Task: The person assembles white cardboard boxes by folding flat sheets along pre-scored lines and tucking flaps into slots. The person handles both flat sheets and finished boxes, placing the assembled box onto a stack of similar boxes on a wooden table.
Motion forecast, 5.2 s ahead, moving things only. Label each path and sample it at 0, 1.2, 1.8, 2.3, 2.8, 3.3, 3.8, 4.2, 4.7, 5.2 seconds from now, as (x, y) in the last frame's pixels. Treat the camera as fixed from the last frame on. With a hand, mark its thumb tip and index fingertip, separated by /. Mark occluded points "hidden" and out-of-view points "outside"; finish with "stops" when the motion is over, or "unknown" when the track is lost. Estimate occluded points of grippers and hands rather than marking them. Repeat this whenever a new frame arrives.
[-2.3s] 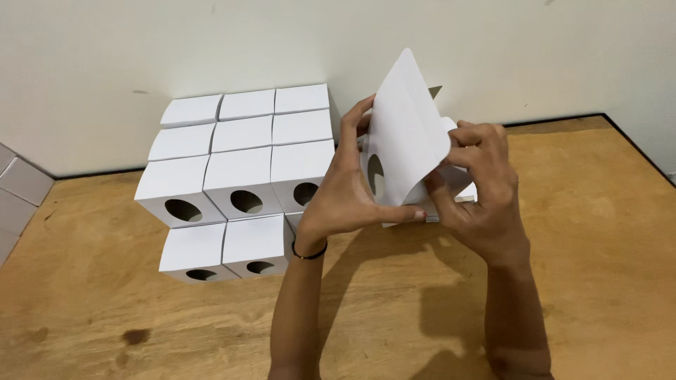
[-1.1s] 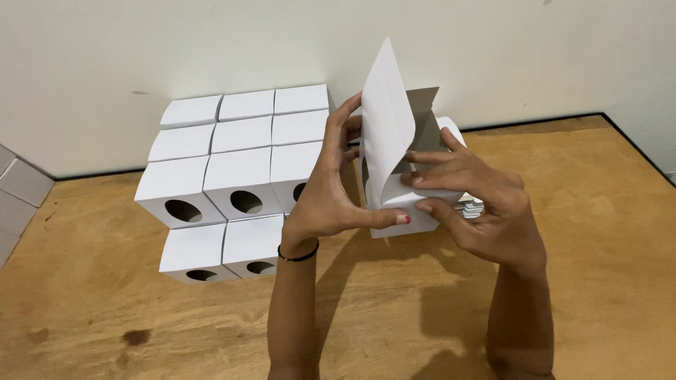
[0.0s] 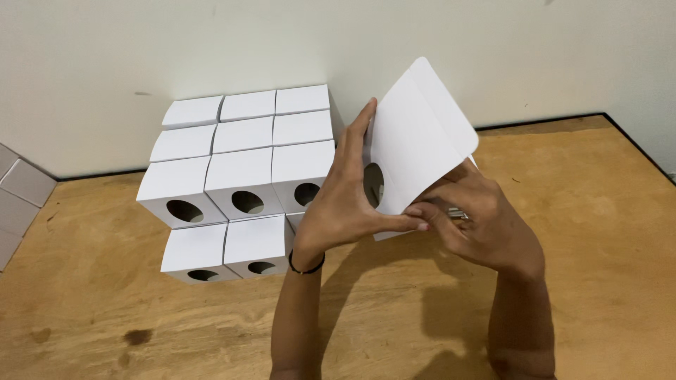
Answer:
white cardboard box with round hole: (412, 172) (387, 169) (388, 177) (407, 210) (402, 214) (405, 210) (418, 209) (416, 207) (408, 201) (404, 199)
left hand: (428, 228)/(373, 101) (400, 211)/(318, 87) (385, 215)/(321, 90) (375, 247)/(366, 103) (378, 246)/(372, 105) (385, 230)/(397, 122) (402, 210)/(437, 153) (393, 211)/(429, 153) (388, 215)/(415, 145) (383, 215)/(406, 134)
right hand: (418, 203)/(414, 213) (409, 189)/(416, 195) (423, 203)/(427, 192) (455, 154)/(471, 129) (443, 173)/(437, 179) (424, 186)/(432, 172) (432, 179)/(438, 168) (435, 182)/(439, 173) (447, 176)/(448, 170) (449, 177)/(450, 174)

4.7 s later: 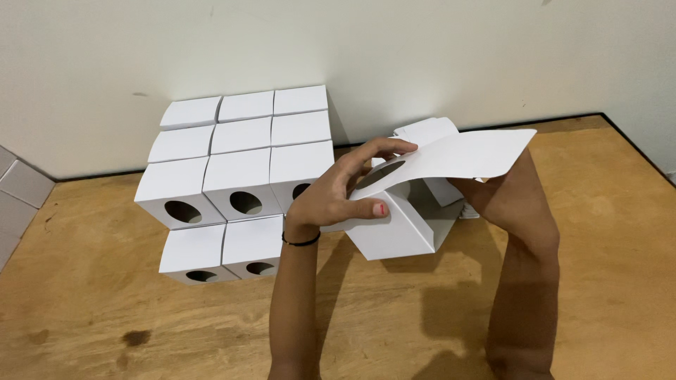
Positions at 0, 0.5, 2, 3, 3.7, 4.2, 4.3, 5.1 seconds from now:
white cardboard box with round hole: (407, 201) (403, 199) (384, 200) (393, 205) (419, 182) (420, 185) (420, 184) (417, 174)
left hand: (387, 215)/(413, 145) (381, 215)/(404, 134) (363, 216)/(390, 150) (318, 188)/(378, 159) (350, 205)/(389, 123) (383, 212)/(383, 127) (383, 211)/(383, 147) (380, 149)/(397, 139)
right hand: (445, 176)/(447, 170) (448, 177)/(448, 174) (444, 194)/(450, 181) (465, 183)/(438, 135) (447, 220)/(457, 124) (454, 215)/(468, 129) (455, 220)/(462, 153) (430, 214)/(457, 161)

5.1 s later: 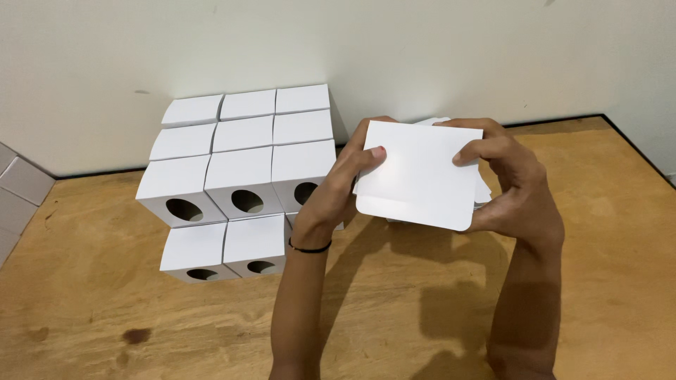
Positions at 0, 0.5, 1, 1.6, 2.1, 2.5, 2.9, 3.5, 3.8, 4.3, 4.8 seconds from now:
white cardboard box with round hole: (419, 174) (430, 163) (429, 165) (433, 171) (430, 174) (433, 173) (430, 171) (427, 169) (425, 170) (431, 173) (423, 171)
left hand: (383, 148)/(400, 139) (391, 179)/(387, 136) (405, 179)/(410, 166) (429, 187)/(431, 179) (425, 186)/(427, 186) (418, 186)/(428, 178) (398, 169)/(403, 175) (373, 162)/(395, 171) (370, 164)/(392, 171) (419, 176)/(420, 168) (400, 167)/(410, 172)
right hand: (433, 214)/(460, 161) (492, 200)/(481, 109) (459, 180)/(466, 166) (435, 188)/(444, 169) (431, 186)/(441, 181) (447, 184)/(453, 181) (468, 175)/(465, 159) (496, 154)/(465, 161) (493, 151)/(457, 161) (505, 150)/(487, 140) (474, 166)/(446, 162)

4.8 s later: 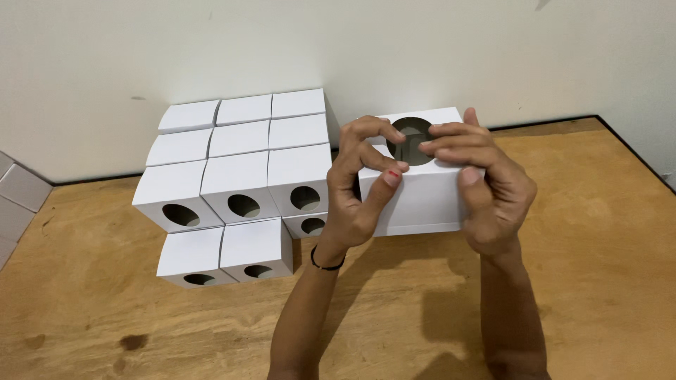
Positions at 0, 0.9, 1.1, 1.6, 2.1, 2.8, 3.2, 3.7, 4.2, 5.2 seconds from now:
white cardboard box with round hole: (417, 172) (420, 173) (419, 172) (420, 173) (418, 174) (419, 174) (424, 176) (424, 177) (431, 184) (414, 179)
left hand: (394, 168)/(404, 174) (418, 184)/(412, 180) (410, 183)/(409, 176) (416, 181)/(412, 178) (409, 181)/(411, 178) (398, 175)/(410, 174) (383, 170)/(414, 168) (351, 158)/(420, 154) (404, 223)/(403, 131) (400, 189)/(402, 130)
right hand: (467, 167)/(440, 163) (430, 180)/(443, 185) (432, 178)/(436, 181) (436, 180)/(433, 182) (440, 178)/(435, 181) (439, 176)/(433, 174) (443, 171)/(436, 170) (444, 166)/(440, 163) (472, 133)/(460, 131) (427, 202)/(425, 168)

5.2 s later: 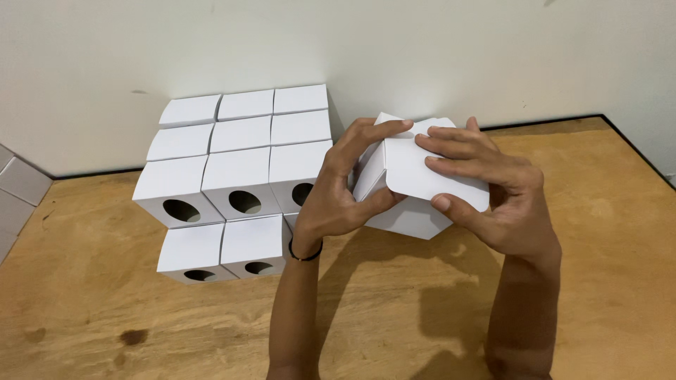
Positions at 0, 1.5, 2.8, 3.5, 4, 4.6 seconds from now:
white cardboard box with round hole: (419, 177) (440, 172) (427, 177) (429, 175) (426, 174) (420, 177)
left hand: (405, 187)/(408, 127) (399, 172)/(409, 145) (413, 181)/(417, 180) (412, 175)/(415, 178) (360, 173)/(411, 175) (365, 175)/(380, 111)
right hand: (432, 201)/(430, 166) (480, 170)/(471, 169) (424, 182)/(428, 183) (457, 177)/(451, 180) (482, 178)/(454, 177) (451, 195)/(444, 167)

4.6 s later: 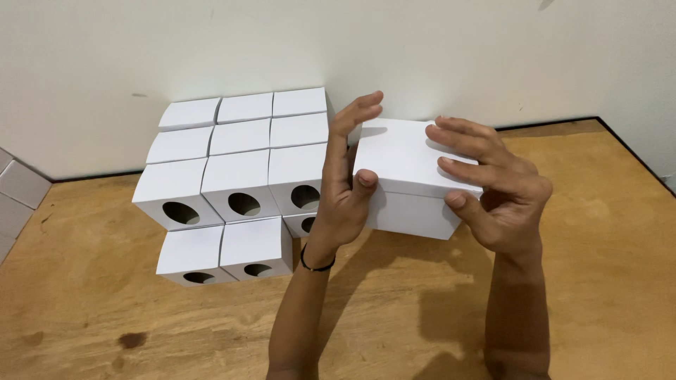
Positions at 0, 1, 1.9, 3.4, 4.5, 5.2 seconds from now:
white cardboard box with round hole: (418, 176) (419, 172) (421, 171) (406, 157) (412, 162) (420, 117)
left hand: (364, 174)/(379, 111) (420, 196)/(383, 102) (422, 198)/(387, 102) (377, 150)/(362, 99) (398, 164)/(377, 102) (422, 194)/(360, 94)
right hand: (449, 193)/(441, 166) (442, 169)/(447, 143) (455, 170)/(441, 156) (448, 170)/(452, 152) (439, 178)/(448, 130) (431, 159)/(499, 91)

